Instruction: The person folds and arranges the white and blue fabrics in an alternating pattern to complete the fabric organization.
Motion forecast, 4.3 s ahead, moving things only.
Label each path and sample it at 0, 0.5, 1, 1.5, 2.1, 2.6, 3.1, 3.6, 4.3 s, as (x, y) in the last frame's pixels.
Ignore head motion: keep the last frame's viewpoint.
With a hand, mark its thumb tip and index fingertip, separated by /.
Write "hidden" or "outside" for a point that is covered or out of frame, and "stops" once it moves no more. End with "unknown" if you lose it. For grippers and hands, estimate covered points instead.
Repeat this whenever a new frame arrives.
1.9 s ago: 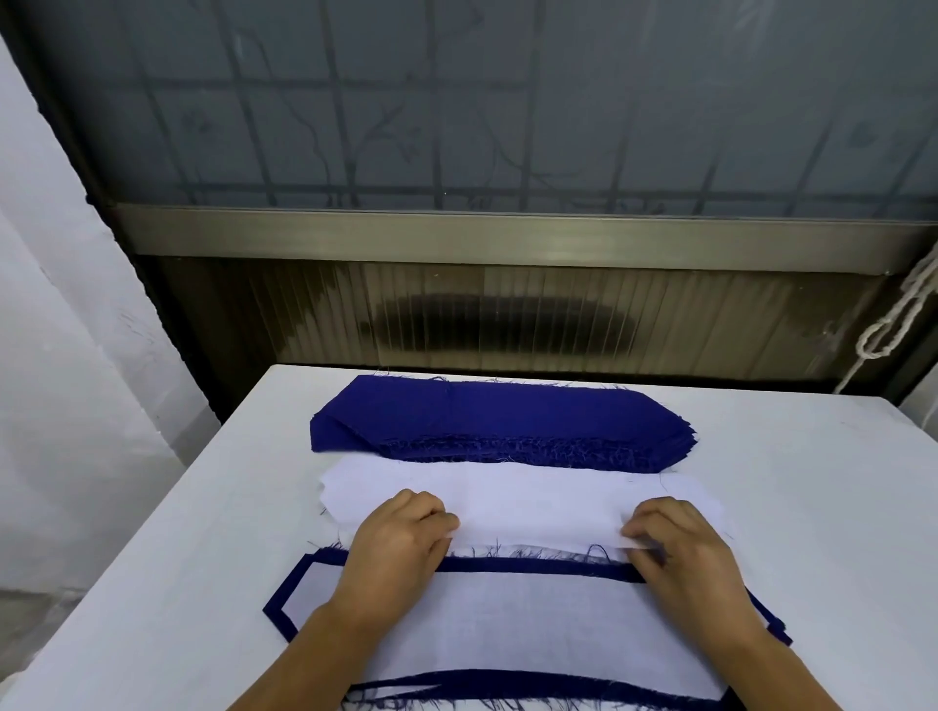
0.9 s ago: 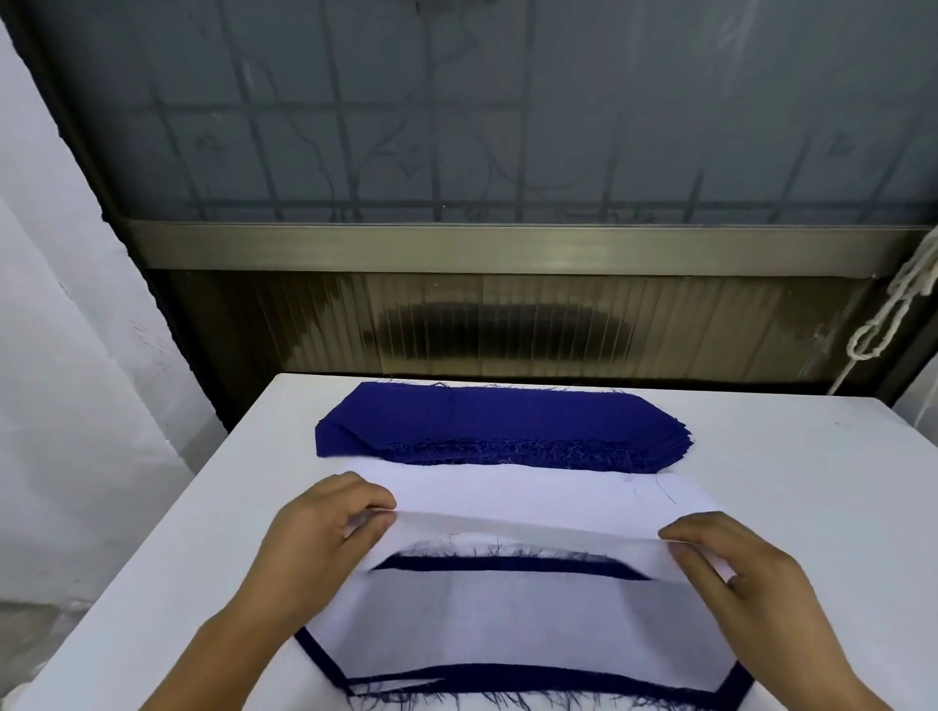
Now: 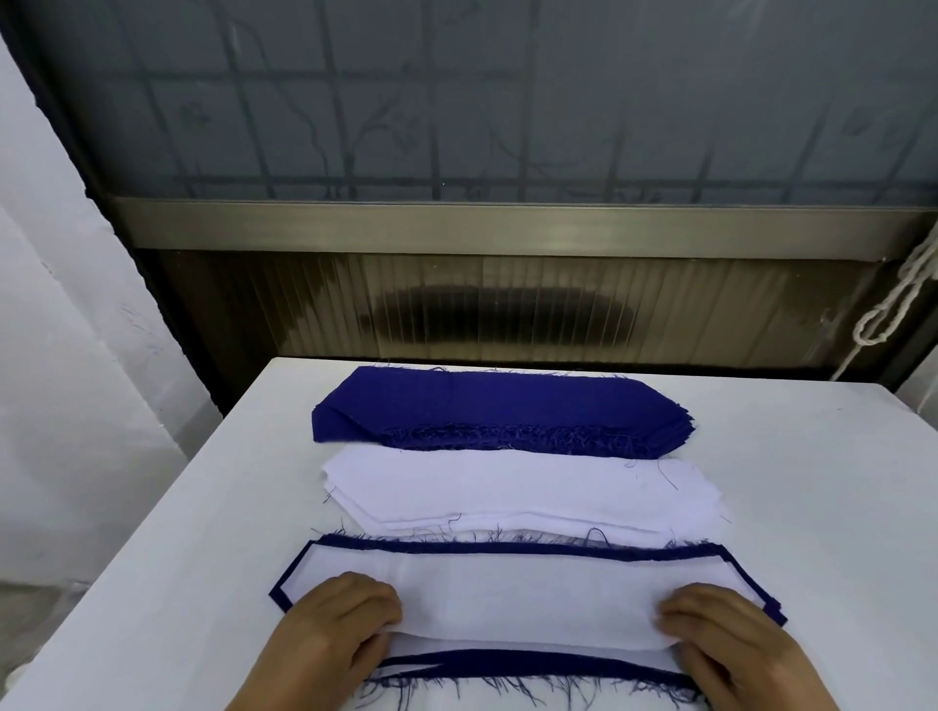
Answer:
blue fabric piece: (503, 402) (503, 402) (503, 402) (503, 402) (503, 402) (505, 400) (531, 486) (530, 495) (522, 595)
left hand: (397, 609)/(401, 615) (390, 615)/(400, 626) (414, 603)/(415, 606) (397, 488)/(402, 483) (441, 426)/(455, 405) (448, 425)/(448, 420) (411, 467)/(420, 465) (376, 483)/(382, 487) (371, 633)/(380, 634)
right hand: (679, 620)/(657, 622) (679, 623)/(666, 633) (621, 610)/(621, 609) (663, 510)/(655, 498) (613, 425)/(601, 412) (606, 430)/(603, 430) (655, 489)/(652, 494) (700, 505)/(687, 507) (741, 632)/(688, 603)

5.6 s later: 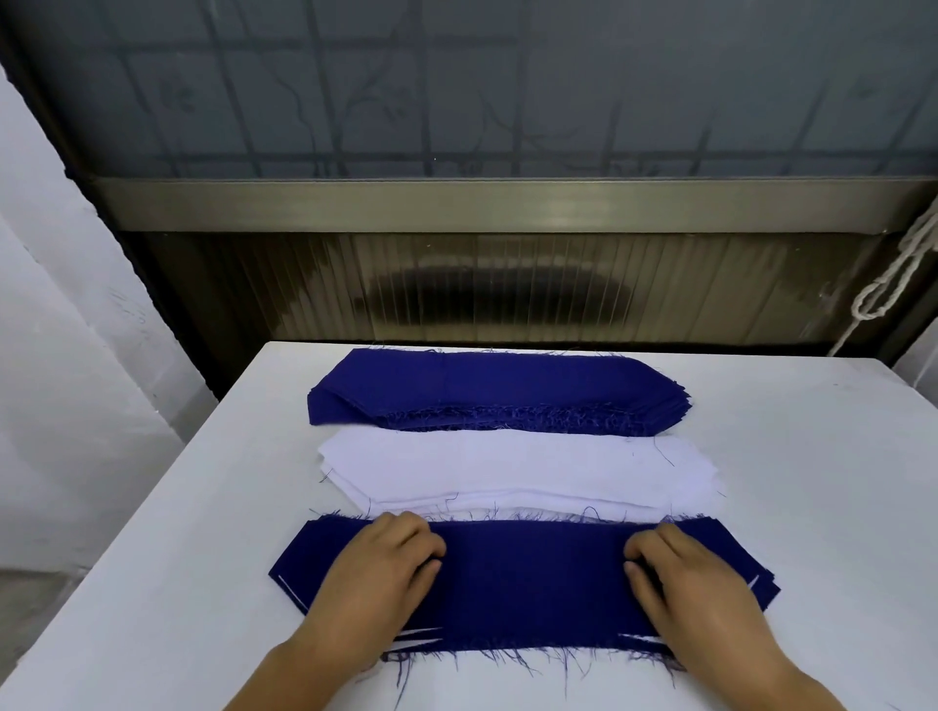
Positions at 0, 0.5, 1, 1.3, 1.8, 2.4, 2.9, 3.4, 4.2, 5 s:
blue fabric piece: (498, 381) (498, 381) (498, 381) (498, 381) (500, 377) (520, 441) (527, 474) (522, 577) (523, 586) (516, 579)
left hand: (440, 573)/(449, 565) (380, 548)/(385, 549) (431, 407)/(435, 370) (425, 403)/(439, 376) (422, 403)/(429, 405) (392, 441)/(400, 434) (374, 468)/(383, 469) (359, 617)/(381, 605) (468, 560)/(453, 567) (456, 495)/(454, 450)
right hand: (631, 584)/(633, 577) (691, 544)/(700, 561) (613, 415)/(603, 384) (611, 404)/(594, 386) (608, 405)/(605, 403) (644, 454)/(643, 456) (690, 477)/(682, 483) (696, 582)/(676, 595) (596, 564)/(595, 562) (609, 507)/(602, 477)

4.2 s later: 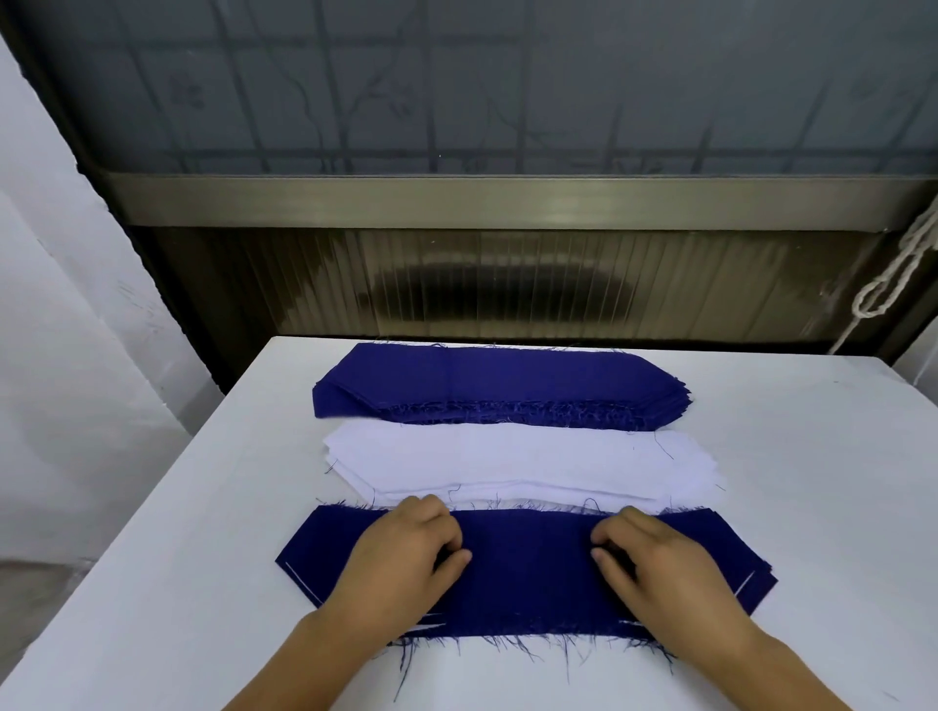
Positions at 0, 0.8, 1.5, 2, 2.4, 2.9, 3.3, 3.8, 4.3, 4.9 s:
white fabric piece: (520, 459) (520, 459) (522, 454) (520, 451) (521, 450) (522, 448) (534, 538) (529, 500) (523, 557) (520, 561)
left hand: (470, 549)/(456, 555) (459, 486)/(456, 442) (441, 497)/(455, 478) (442, 485)/(446, 481) (425, 471)/(434, 466) (416, 446)/(432, 447) (389, 499)/(402, 501) (379, 507)/(386, 506) (396, 583)/(397, 596) (368, 544)/(340, 562)
right hand: (596, 553)/(595, 551) (610, 499)/(602, 470) (621, 499)/(613, 491) (619, 491)/(615, 491) (631, 474)/(612, 477) (637, 463)/(621, 460) (667, 519)/(660, 516) (686, 521)/(670, 520) (673, 573)/(658, 582) (681, 538)/(712, 558)

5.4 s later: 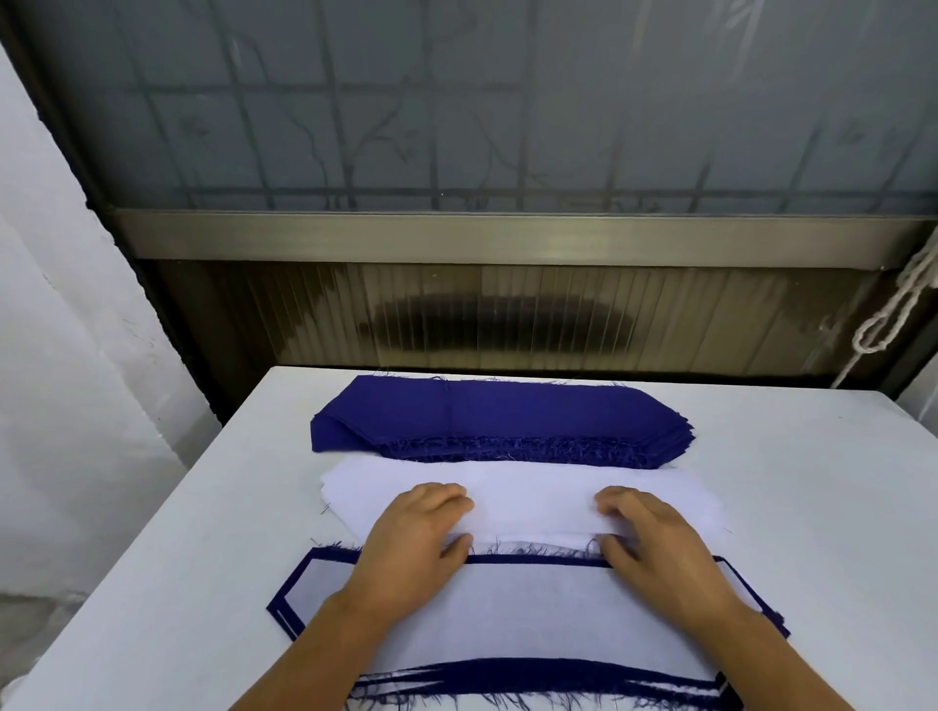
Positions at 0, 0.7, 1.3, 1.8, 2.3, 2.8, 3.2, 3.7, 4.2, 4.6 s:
white fabric piece: (522, 500) (522, 494) (532, 614) (524, 576) (523, 511) (520, 610) stops
white fabric piece: hidden hidden (515, 494) (503, 496) (496, 481) (496, 498) (503, 499) (521, 498) stops
left hand: (466, 545)/(472, 510) (434, 524)/(442, 516) (410, 564)/(401, 567) (346, 509)/(343, 523) (341, 506)/(342, 512) (348, 619)/(348, 634) (448, 559)/(436, 539) (404, 491)/(410, 494) (390, 465)/(388, 465) (438, 422)/(440, 388)
right hand: (602, 542)/(596, 513) (618, 527)/(611, 520) (659, 584)/(666, 596) (658, 569)/(671, 592) (709, 524)/(692, 520) (688, 634)/(670, 642) (604, 603)/(604, 609) (582, 607)/(589, 613) (578, 602)/(594, 611) (603, 454)/(594, 429)

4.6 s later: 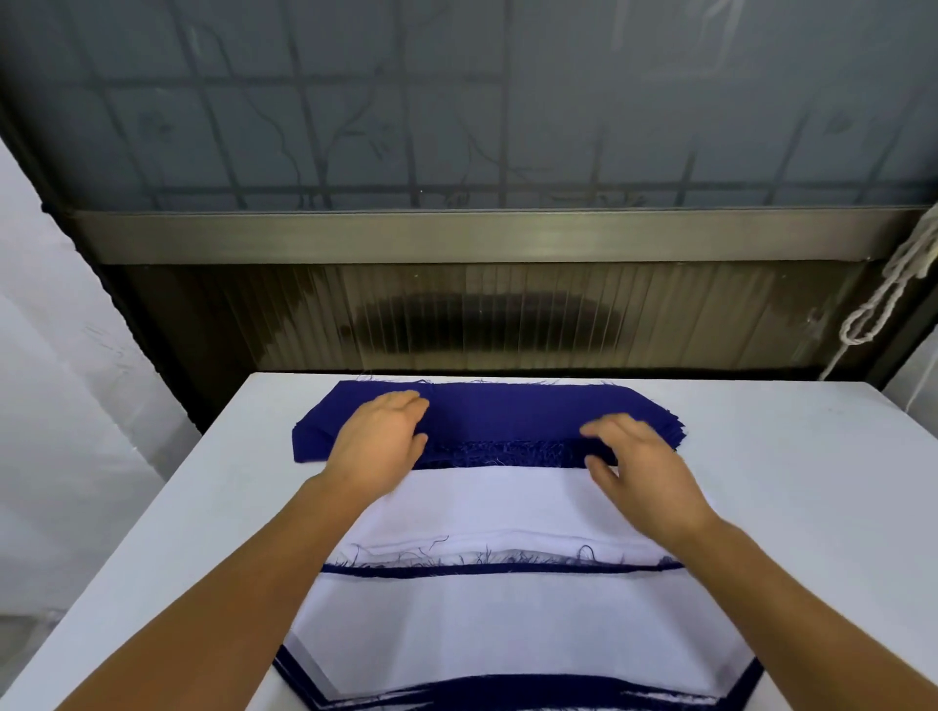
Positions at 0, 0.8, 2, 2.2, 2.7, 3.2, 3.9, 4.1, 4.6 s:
blue fabric piece: (490, 415) (494, 411) (519, 551) (517, 624) (514, 620) (514, 632) stops
left hand: (423, 429)/(424, 392) (418, 439)/(411, 440) (359, 563)/(363, 562) (368, 680)/(382, 669) (365, 681)/(380, 678) (462, 652)/(456, 644) (387, 526)/(391, 521) (425, 454)/(429, 421) (424, 438)/(431, 415)
right hand: (593, 456)/(583, 431) (596, 436)/(592, 435) (701, 564)/(682, 565) (690, 645)/(669, 651) (705, 633)/(679, 641) (582, 642)/(589, 633) (655, 530)/(645, 521) (608, 464)/(595, 440) (607, 434)/(594, 420)

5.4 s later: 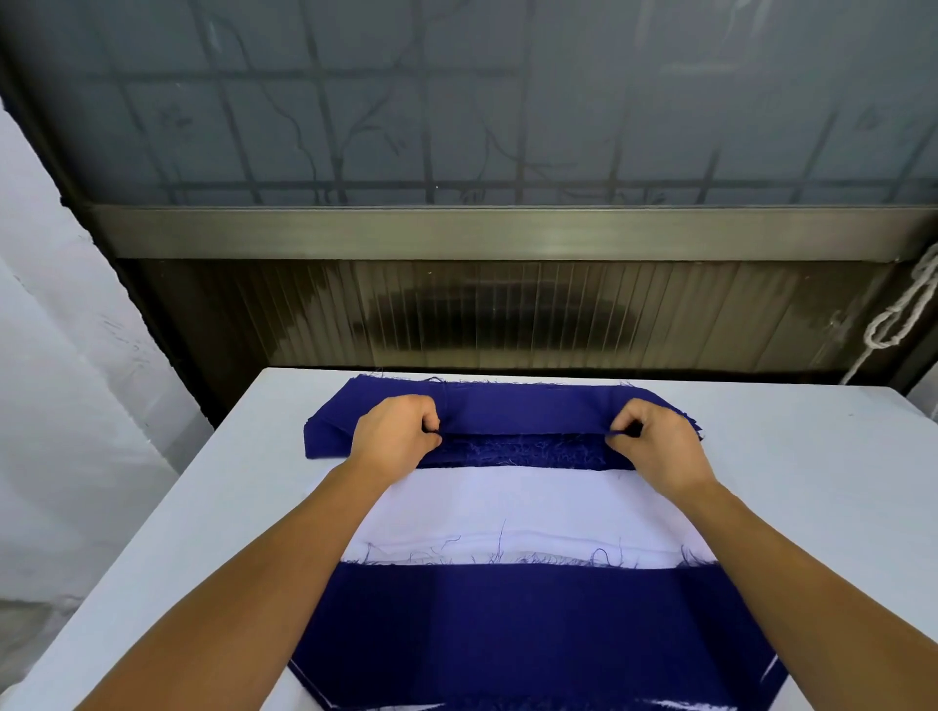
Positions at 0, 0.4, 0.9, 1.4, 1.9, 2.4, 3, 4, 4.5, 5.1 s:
white fabric piece: (519, 504) (519, 504) (519, 504) (519, 504) (519, 504) (519, 504) (519, 504) (521, 510) (525, 507) (564, 659)
blue fabric piece: (506, 409) (508, 410) (542, 500) (547, 530) (535, 657) (536, 665) (531, 676) stops
left hand: (433, 432)/(431, 433) (429, 430)/(434, 429) (404, 477)/(396, 471) (376, 507)/(381, 511) (374, 674)/(381, 670) (385, 707)/(397, 691) (444, 523)/(446, 494) (447, 546)/(456, 542) (410, 519)/(418, 512) (381, 578)/(386, 589)
right hand: (612, 435)/(613, 437) (615, 427)/(611, 435) (671, 485)/(662, 492) (717, 509)/(707, 516) (712, 654)/(696, 660) (709, 660)/(706, 669) (636, 548)/(627, 520) (633, 553)/(626, 541) (633, 528)/(620, 529) (696, 596)/(694, 606)

